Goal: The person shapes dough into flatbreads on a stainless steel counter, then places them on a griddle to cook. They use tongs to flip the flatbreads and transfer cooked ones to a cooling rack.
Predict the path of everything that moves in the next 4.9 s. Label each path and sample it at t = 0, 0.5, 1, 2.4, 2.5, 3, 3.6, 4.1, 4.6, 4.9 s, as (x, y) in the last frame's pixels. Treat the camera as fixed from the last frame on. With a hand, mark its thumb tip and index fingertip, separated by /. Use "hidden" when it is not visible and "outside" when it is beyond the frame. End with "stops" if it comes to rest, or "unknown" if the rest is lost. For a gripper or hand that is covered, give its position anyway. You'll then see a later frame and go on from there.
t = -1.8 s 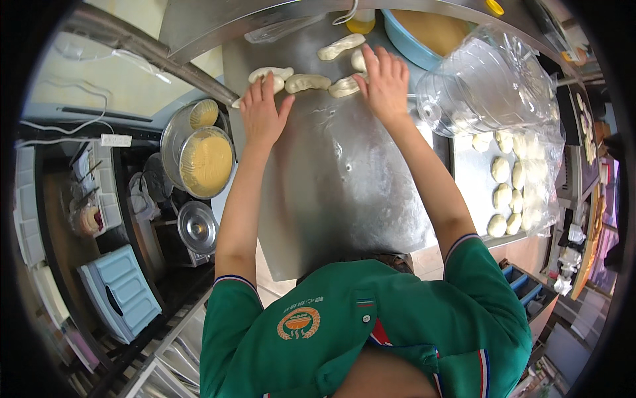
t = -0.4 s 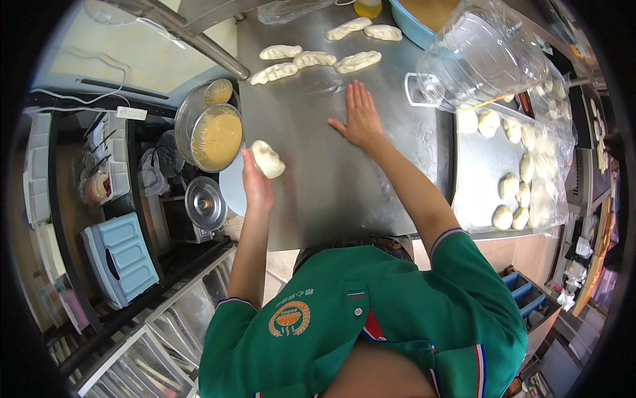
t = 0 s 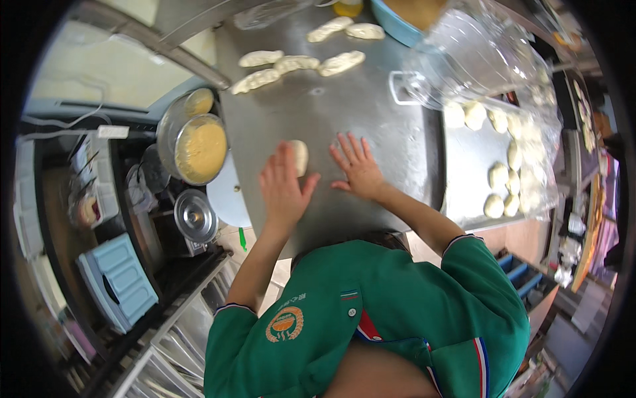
white dough piece: (296, 158) (323, 198) (310, 149) (296, 138) (282, 106) (282, 42) stops
white dough piece: (453, 114) (473, 115) (473, 119) (343, 102) (346, 58) (378, 54) stops
white dough piece: hidden hidden hidden (474, 116) (474, 116) (474, 116) (471, 134) (378, 159) (282, 178) (284, 143)
white dough piece: (498, 176) (498, 176) (498, 176) (498, 176) (498, 176) (498, 176) (498, 176) (501, 176) (357, 160) (339, 101)
left hand: (309, 175)/(288, 151) (337, 221)/(337, 193) (322, 170)/(315, 146) (305, 142)/(297, 131) (292, 106)/(282, 96) (303, 92)/(292, 64) (315, 139)/(292, 112) (378, 178)/(375, 151) (307, 191)/(298, 163) (298, 136)/(276, 111)
right hand: (332, 186)/(334, 146) (447, 109)/(459, 103) (466, 128)/(473, 120) (342, 112)/(344, 95) (348, 70)/(352, 52) (401, 168)/(404, 159) (459, 144)/(474, 139) (492, 162)/(508, 169) (358, 184)/(356, 158) (320, 112)/(332, 80)

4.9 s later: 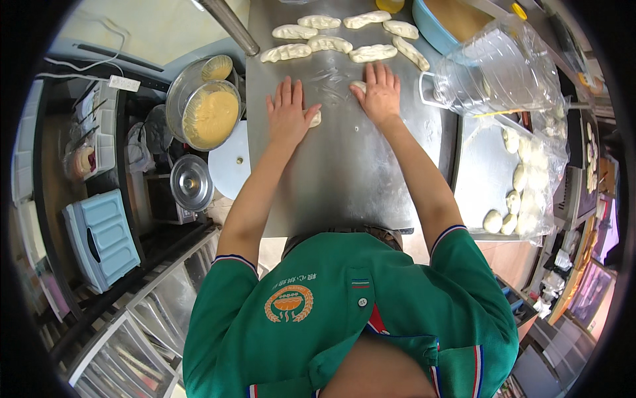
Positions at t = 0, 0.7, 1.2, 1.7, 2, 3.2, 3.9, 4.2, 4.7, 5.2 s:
white dough piece: (303, 118) (272, 118) (295, 71) (284, 76) stops
white dough piece: (366, 89) (402, 109) stops
white dough piece: (492, 222) (492, 222) (492, 222) (491, 219) (483, 213) (322, 174) (273, 112) (293, 136) (283, 140) (283, 140)
white dough piece: (509, 224) (509, 224) (509, 224) (509, 224) (509, 224) (397, 160) (375, 90) (388, 82) stops
white dough piece: (513, 202) (513, 202) (513, 202) (513, 202) (513, 202) (513, 202) (513, 202) (513, 202) (512, 198) (451, 172)
left hand: (318, 115)/(302, 86) (271, 110)/(273, 111) (298, 92)/(288, 69) (360, 185)/(369, 153) (454, 196)/(460, 168) (335, 181)/(330, 148) (285, 117)/(275, 104) (299, 150)/(293, 131) (429, 173)/(439, 158) (445, 142)/(455, 157)
right hand: (344, 96)/(362, 67) (350, 128)/(362, 91) (325, 164)/(323, 136) (487, 214)/(497, 218) (473, 216)/(483, 212) (393, 161)/(412, 133) (380, 109)/(385, 88) (444, 159)/(451, 152) (511, 192)/(518, 194) (507, 143)/(516, 147)

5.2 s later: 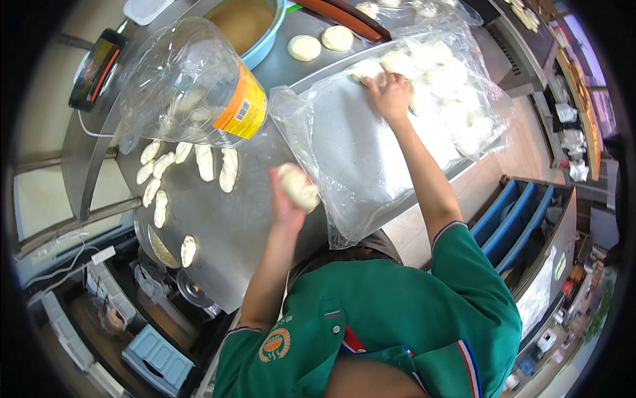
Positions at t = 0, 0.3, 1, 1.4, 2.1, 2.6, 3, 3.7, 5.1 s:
clear plastic cover sheet: (452, 92) (452, 92) (452, 92) (452, 92) (452, 92) (452, 92) (452, 92) (494, 89) (473, 86)
white dough piece: (297, 187) (224, 252) (220, 244) (236, 267) (216, 247) (197, 235) (205, 241) stops
white dough piece: (368, 73) (371, 98) (265, 174) (278, 185) (253, 204) (239, 212) (254, 194) stops
white dough piece: (420, 98) (420, 98) (420, 98) (420, 98) (420, 98) (420, 98) (420, 98) (412, 92) (371, 117)
white dough piece: hidden hidden hidden hidden hidden hidden hidden (444, 113) (378, 153)
white dough piece: hidden hidden hidden hidden hidden hidden hidden (458, 141) (425, 118)
left hand: (265, 172)/(294, 168) (234, 245)/(220, 239) (229, 239)/(204, 227) (271, 272)/(255, 254) (230, 247)/(210, 236) (216, 237)/(195, 228) (249, 229)/(235, 213) (424, 105)/(407, 81) (387, 159)/(376, 143)
right hand: (363, 84)/(381, 75) (372, 104)/(382, 93) (282, 210)/(269, 188) (273, 218)/(260, 193) (250, 219)/(246, 192) (248, 225)/(234, 210) (292, 252)/(286, 239) (526, 94)/(535, 83) (431, 119)/(436, 106)

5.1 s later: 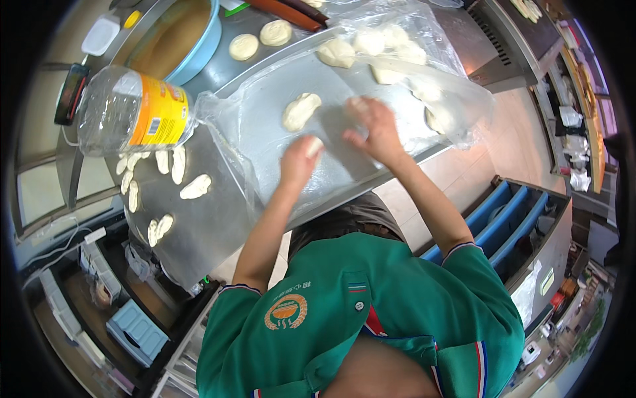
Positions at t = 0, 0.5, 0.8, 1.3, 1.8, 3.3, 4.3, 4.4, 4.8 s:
clear plastic cover sheet: (422, 70) (428, 67) (425, 78) (429, 71) (429, 65) (437, 49) (463, 55) (465, 56) (481, 47)
white dough piece: (312, 147) (257, 113) stops
white dough piece: (438, 117) (438, 117) (433, 118) (469, 133) (384, 126) (378, 124) stops
white dough piece: (390, 71) (390, 71) (390, 71) (390, 71) (390, 71) (391, 69) (290, 141) stops
white dough piece: (425, 88) (425, 88) (425, 88) (425, 88) (425, 88) (425, 88) (430, 86) (431, 76) (374, 83)
left hand: (321, 154)/(309, 137) (362, 131)/(362, 106) (362, 126)/(355, 101) (362, 121)/(359, 100) (325, 88)/(313, 73) (388, 73)/(379, 54) (436, 92)/(441, 78) (433, 84)/(438, 71) (357, 69)/(347, 53)
right hand: (368, 111)/(374, 96) (452, 97)/(459, 89) (426, 124)/(438, 109) (486, 129)/(470, 114) (385, 145)/(394, 119) (480, 87)/(505, 75) (523, 77)/(520, 76) (523, 80)/(520, 78) (487, 83)/(489, 72)

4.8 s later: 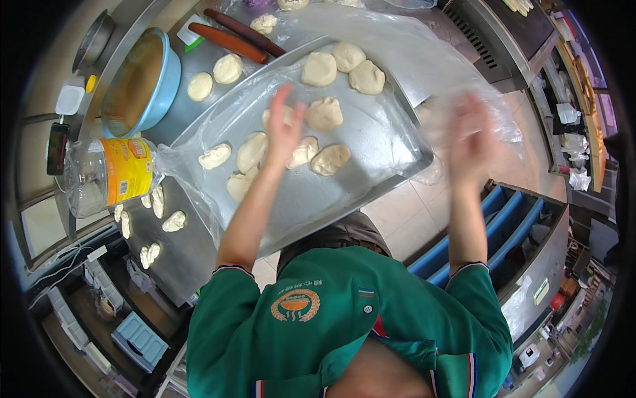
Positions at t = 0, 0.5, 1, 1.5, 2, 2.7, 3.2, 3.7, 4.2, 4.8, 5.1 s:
clear plastic cover sheet: (437, 65) (338, 121) (342, 131) (230, 166) (273, 168) (241, 157) stops
white dough piece: (367, 78) (367, 78) (367, 78) (367, 78) (367, 78) (361, 75) (386, 76) (379, 135) (363, 141) (363, 141) (353, 136)
white dough piece: (319, 69) (319, 69) (319, 69) (319, 69) (319, 69) (319, 69) (317, 74) (331, 73) (310, 63) (327, 155) (307, 179)
white dough piece: (348, 56) (348, 56) (348, 56) (348, 56) (348, 56) (348, 56) (348, 56) (348, 56) (391, 40) (372, 80) (369, 91)
left hand: (299, 107)/(289, 89) (387, 166)/(382, 124) (392, 214)/(405, 181) (185, 243)/(187, 228) (236, 203)/(216, 181) (221, 149)/(229, 141) (338, 108)/(336, 80) (342, 85)/(330, 60) (296, 53)/(301, 48) (327, 166)/(319, 137) (326, 215)/(323, 185)
right hand: (441, 114)/(444, 99) (407, 164)/(424, 139) (405, 206)/(401, 195) (398, 154)/(406, 126) (449, 127)/(446, 114) (352, 77)/(365, 51) (376, 61)/(372, 57) (370, 136)/(375, 123) (405, 33)/(399, 28) (357, 85)/(366, 74) (350, 135)/(352, 117)

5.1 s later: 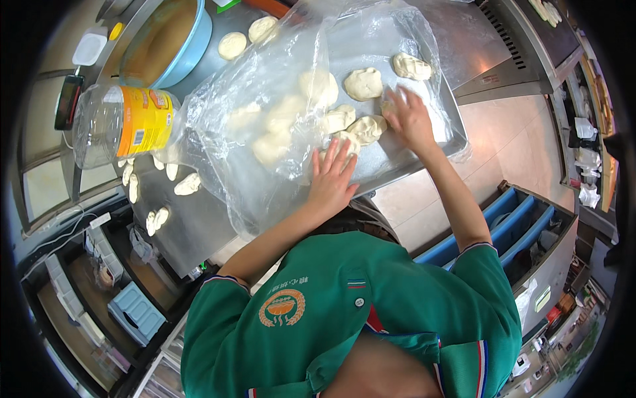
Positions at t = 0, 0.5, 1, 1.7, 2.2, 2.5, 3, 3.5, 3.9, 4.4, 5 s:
metal baking tray: (333, 107) (333, 107) (333, 107) (333, 107) (333, 107) (333, 107) (322, 102) (413, 164) (467, 302) (381, 352) hidden
clear plastic cover sheet: (263, 124) (263, 126) (306, 119) (319, 117) (331, 114) (328, 114) (326, 105) (421, 172) (470, 314) (387, 358) hidden
white dough piece: (284, 113) (284, 113) (284, 113) (284, 113) (284, 113) (284, 113) (284, 107) (412, 161) (488, 322) (402, 359) hidden
white dough piece: (243, 115) (243, 115) (243, 115) (243, 115) (243, 115) (245, 114) (248, 113) (391, 150) (508, 322) (416, 346) hidden
white dough piece: (337, 119) (337, 119) (337, 119) (337, 119) (337, 119) (337, 119) (328, 110) (435, 193) (464, 334) (383, 370) hidden
white dough piece: (367, 129) (367, 129) (367, 129) (367, 129) (367, 129) (367, 129) (372, 125) (453, 229) (449, 355) (380, 385) hidden
white dough piece: (318, 88) (318, 88) (318, 88) (318, 88) (318, 88) (318, 88) (318, 81) (454, 168) (485, 333) (398, 367) hidden
white dough piece: (271, 147) (271, 147) (271, 147) (271, 147) (271, 147) (271, 147) (270, 139) (375, 184) (479, 317) (387, 348) hidden
white dough piece: (363, 84) (363, 84) (363, 84) (363, 84) (363, 84) (363, 84) (364, 79) (477, 196) (471, 349) (395, 382) hidden
white dough piece: (392, 109) (418, 115) (418, 115) (418, 115) (418, 115) (419, 113) (421, 111) (486, 241) (447, 369) (387, 397) hidden
white dough piece: (340, 147) (335, 157) (312, 150) (312, 150) (312, 150) (312, 150) (308, 142) (401, 211) (459, 330) (379, 365) hidden
white dough piece: (411, 67) (411, 67) (411, 67) (411, 67) (411, 67) (411, 67) (419, 70) (513, 221) (466, 368) (402, 396) hidden
left hand: (356, 187)/(357, 155) (264, 144)/(252, 118) (390, 126)/(396, 115) (243, 118)/(226, 102) (262, 99)/(248, 81) (274, 108)/(258, 86) (226, 167)/(221, 160) (286, 175)/(292, 152) (480, 284)/(486, 280) (396, 343)/(397, 340) (425, 265)/(429, 256)
right hand: (387, 108)/(391, 91) (351, 161)/(337, 146) (385, 131)/(383, 123) (447, 108)/(452, 77) (423, 88)/(427, 65) (389, 74)/(409, 51) (400, 151)/(398, 152) (446, 254)/(442, 249) (418, 352)/(420, 347) (348, 382)/(346, 376) (492, 319)/(499, 320)

